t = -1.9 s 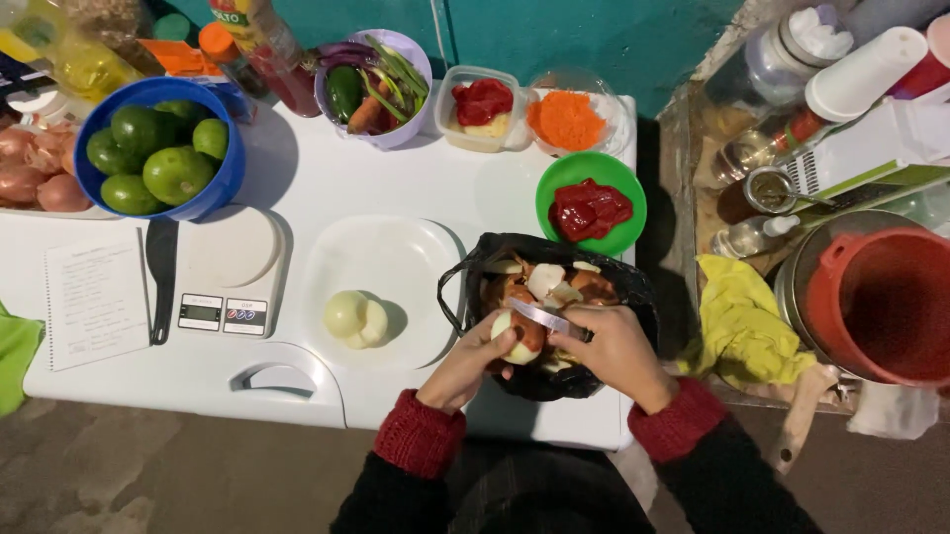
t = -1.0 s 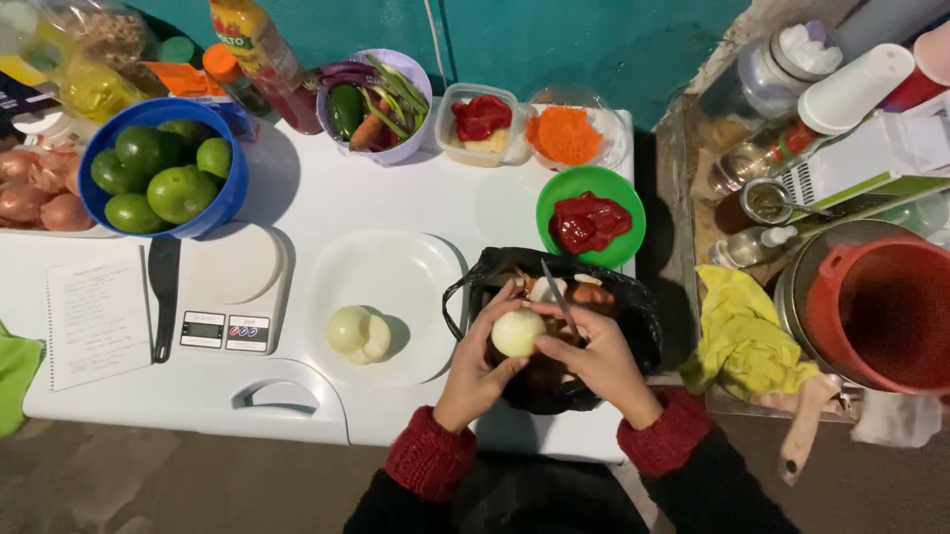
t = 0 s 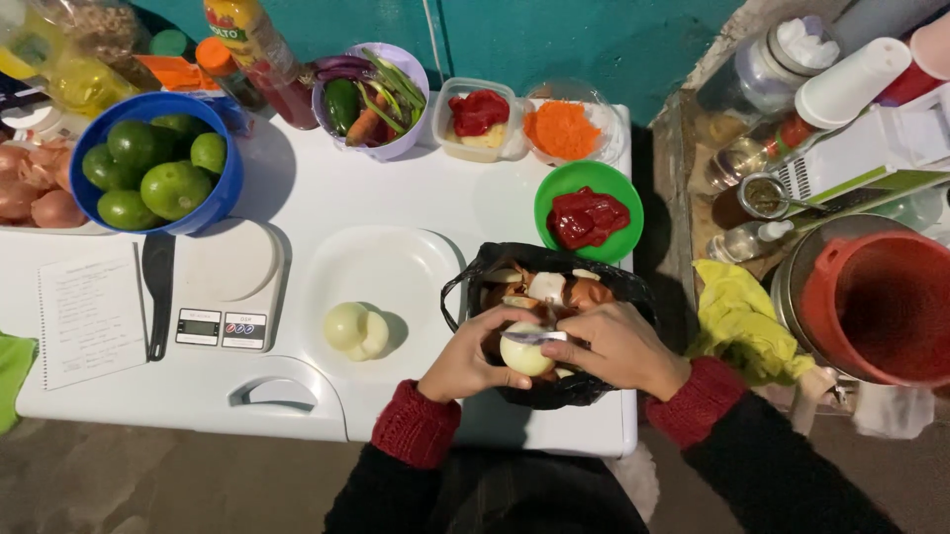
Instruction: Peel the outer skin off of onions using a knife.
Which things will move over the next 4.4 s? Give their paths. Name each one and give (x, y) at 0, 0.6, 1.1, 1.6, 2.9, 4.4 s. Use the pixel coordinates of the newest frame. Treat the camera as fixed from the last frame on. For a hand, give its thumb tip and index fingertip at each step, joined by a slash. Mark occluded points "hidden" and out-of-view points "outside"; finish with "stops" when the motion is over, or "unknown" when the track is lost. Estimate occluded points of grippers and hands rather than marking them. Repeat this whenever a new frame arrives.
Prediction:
small kitchen knife: (555, 337) (565, 318) (551, 264) (546, 270) (541, 331) (568, 318)
peeled white onion: (527, 349) (476, 310) (498, 300) (502, 293) (535, 328) (508, 307)
left hand: (532, 388)/(536, 321) (490, 338)/(472, 286) (479, 304)/(505, 285) (491, 295)/(502, 269) (508, 307)/(534, 301) (476, 301)/(496, 284)
right hand: (544, 350)/(553, 346) (555, 343)/(573, 317) (543, 281)/(533, 265) (548, 296)/(544, 286) (532, 349)/(568, 359) (570, 332)/(581, 319)

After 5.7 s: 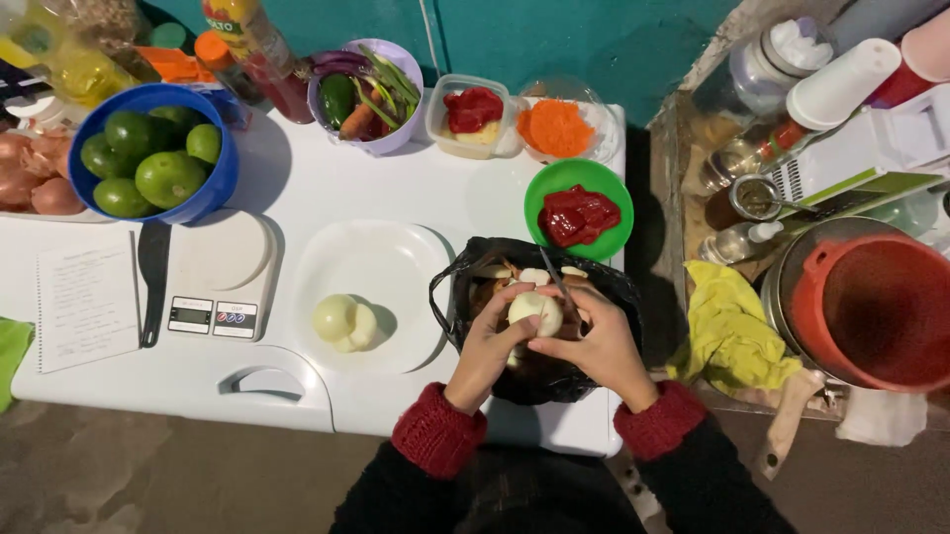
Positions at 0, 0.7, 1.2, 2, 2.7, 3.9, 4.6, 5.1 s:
small kitchen knife: (564, 294) (556, 307) (560, 313) (551, 306) (555, 281) (618, 294) (557, 308) (549, 321)
peeled white onion: (534, 314) (526, 325) (532, 327) (536, 321) (518, 311) (488, 309) (520, 318) (517, 317)
left hand: (533, 320)/(533, 288) (543, 337)/(535, 303) (538, 322)/(527, 301) (538, 316)/(536, 300) (518, 303)/(517, 293) (458, 286)/(500, 288) (524, 315)/(523, 295) (523, 318)/(523, 298)
right hand: (534, 345)/(540, 293) (530, 352)/(530, 305) (535, 347)/(531, 305) (534, 327)/(538, 302) (536, 316)/(534, 284) (574, 299)/(565, 288) (523, 328)/(530, 299) (528, 331)/(531, 296)

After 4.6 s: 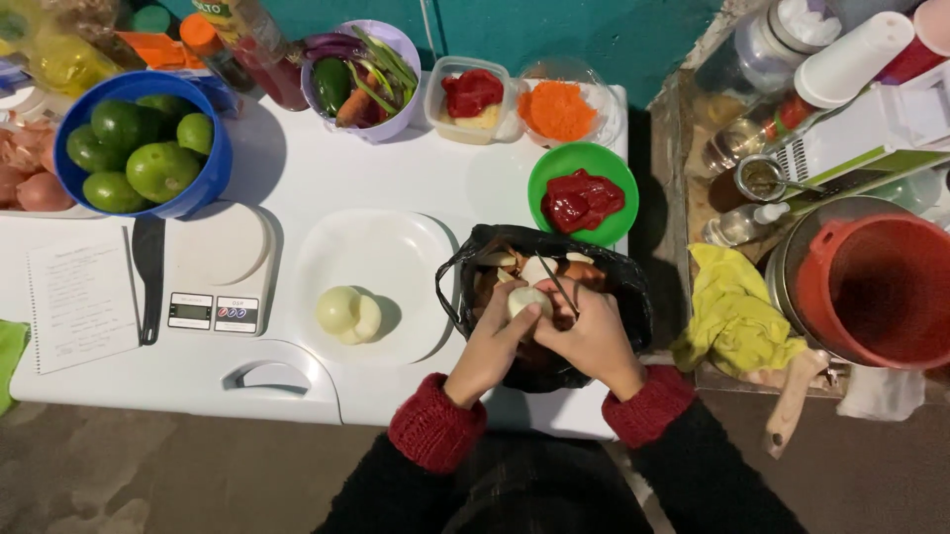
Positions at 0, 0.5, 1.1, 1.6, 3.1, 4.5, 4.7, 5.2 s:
small kitchen knife: (566, 297) (558, 310) (564, 274) (578, 289) (547, 323) hidden (540, 303) (530, 321)
peeled white onion: (528, 307) (525, 306) (540, 310) (516, 303) (537, 346) (496, 309) (516, 318) (522, 316)
left hand: (532, 304)/(530, 284) (531, 308)/(530, 287) (543, 326)/(537, 285) (521, 318)/(507, 277) (558, 354)/(546, 316) (521, 328)/(492, 279) (547, 334)/(520, 290) (537, 328)/(525, 294)
right hand: (532, 318)/(538, 288) (537, 320)/(539, 285) (552, 295)/(535, 296) (578, 325)/(573, 292) (527, 377)/(579, 359) (570, 323)/(595, 303) (513, 358)/(550, 312) (514, 343)/(553, 340)

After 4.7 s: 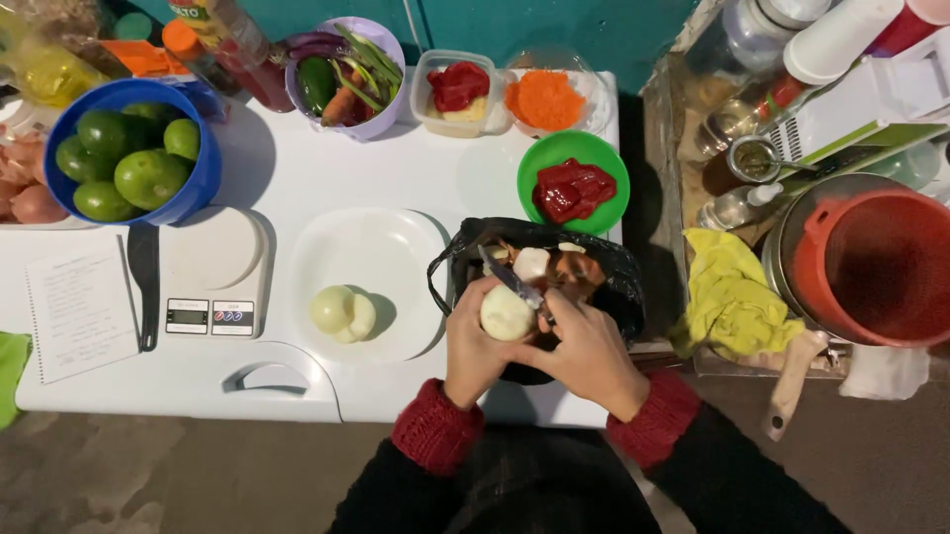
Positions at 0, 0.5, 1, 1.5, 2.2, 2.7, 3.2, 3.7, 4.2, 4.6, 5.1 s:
small kitchen knife: (528, 295) (521, 314) (519, 304) (577, 280) (551, 273) (546, 276) (561, 287) (555, 291) (552, 293) (550, 293) (547, 300)
peeled white onion: (506, 311) (512, 308) (515, 302) (508, 298) (493, 307) (495, 302) (526, 309) (530, 316) (523, 319) (521, 323) (522, 327)
left hand: (538, 327)/(509, 283) (528, 320)/(515, 287) (533, 310)/(508, 278) (532, 321)/(508, 274) (525, 332)/(496, 278) (528, 315)/(501, 280) (516, 295)/(530, 288) (513, 291)/(530, 299) (510, 293)/(536, 311) (510, 297)/(536, 318) (512, 303)/(535, 319)
right hand: (503, 351)/(539, 304) (505, 337)/(545, 332) (523, 315)/(540, 342) (572, 300)/(599, 302) (562, 289)/(564, 286) (541, 319)/(549, 277) (528, 326)/(527, 292) (529, 335)/(532, 295) (518, 334)/(530, 298) (519, 336)/(530, 302) (523, 342)/(530, 322)

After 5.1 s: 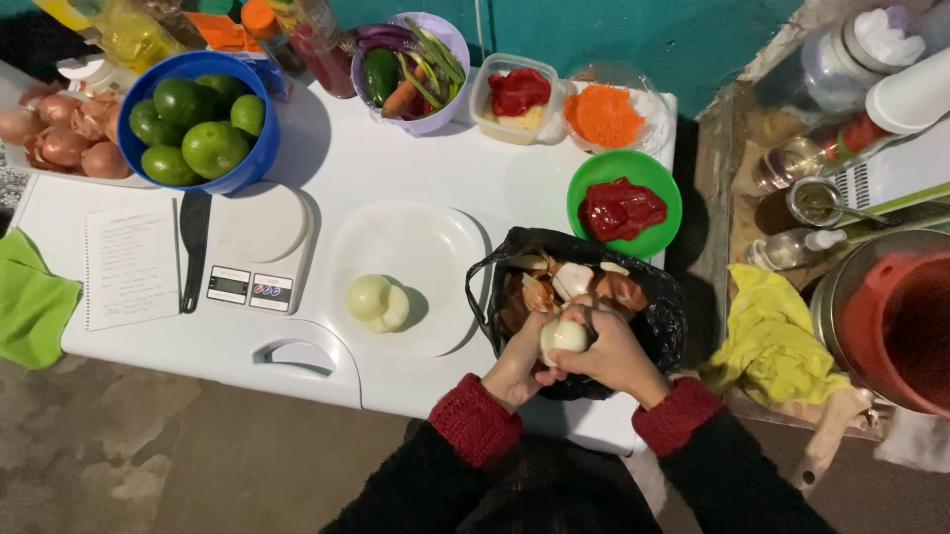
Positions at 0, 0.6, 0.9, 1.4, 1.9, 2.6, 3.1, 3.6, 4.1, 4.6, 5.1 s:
small kitchen knife: (585, 316) (622, 299) (667, 292) (653, 301) (649, 316) (643, 329) (642, 326) (630, 315) (607, 299) (604, 298) (597, 293)
peeled white onion: (563, 341) (558, 337) (536, 328) (538, 319) (530, 322) (418, 286) (452, 295) stops
white onion half: hidden (595, 323) (639, 308) (592, 314) (580, 322) (590, 326) (590, 327) (575, 328) (547, 319) (564, 327) (552, 315)
left hand: (547, 314)/(568, 333) (547, 308)/(576, 327) (516, 295)/(547, 309) (559, 325)/(543, 299) (567, 332)/(537, 297) (435, 278)/(414, 274) (440, 283)/(437, 248) (583, 341)/(585, 302) (553, 333)/(544, 303) (582, 360)/(569, 303) (567, 341)/(549, 290)
right hand: (556, 355)/(565, 336) (577, 342)/(585, 326) (655, 313)/(637, 300) (583, 342)/(605, 291) (576, 350)/(606, 286) (580, 339)/(598, 303) (580, 339)/(596, 304) (587, 319)/(588, 315) (583, 318)/(591, 302) (584, 315)/(591, 302) (576, 318)/(586, 305)

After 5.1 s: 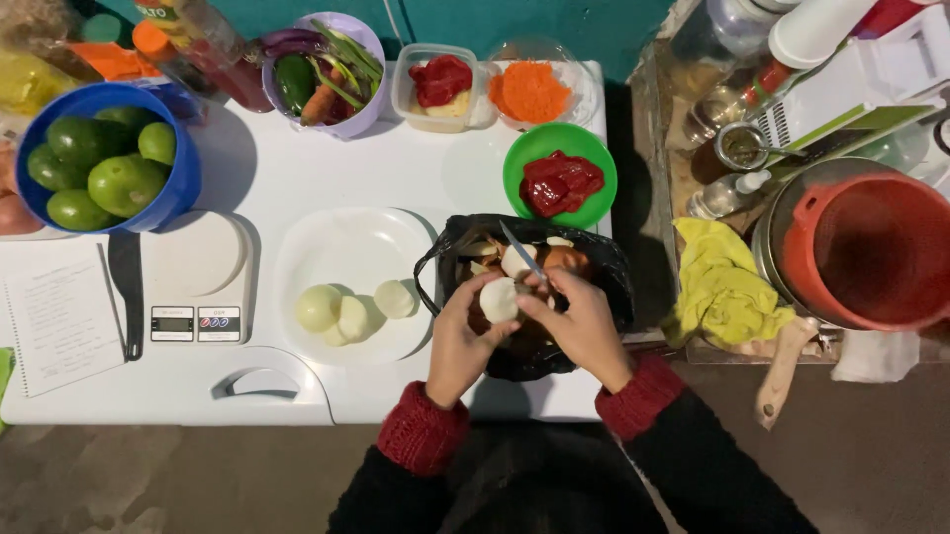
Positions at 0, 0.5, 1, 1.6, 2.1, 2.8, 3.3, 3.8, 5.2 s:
small kitchen knife: (539, 271) (554, 323) (571, 341) (567, 341) (549, 312) (553, 288) (571, 295) (579, 278) (551, 303)
white onion half: (499, 300) (480, 320) (492, 327) (503, 329) (503, 320) (504, 312) (516, 319) (514, 301) (353, 290)
left hand: (518, 323)/(491, 275) (453, 333)/(498, 293) (480, 345)/(503, 299) (505, 356)/(517, 305) (514, 348)/(512, 298) (505, 313)/(503, 289) (520, 338)/(527, 331) (525, 322)/(516, 304) (422, 325)/(407, 286)
right hand: (521, 299)/(531, 285) (570, 333)/(571, 326) (579, 342)/(597, 349) (579, 343)/(592, 362) (571, 321)/(579, 341) (564, 311)/(562, 285) (533, 307)/(524, 298) (543, 285)/(531, 284) (543, 328)/(540, 324)

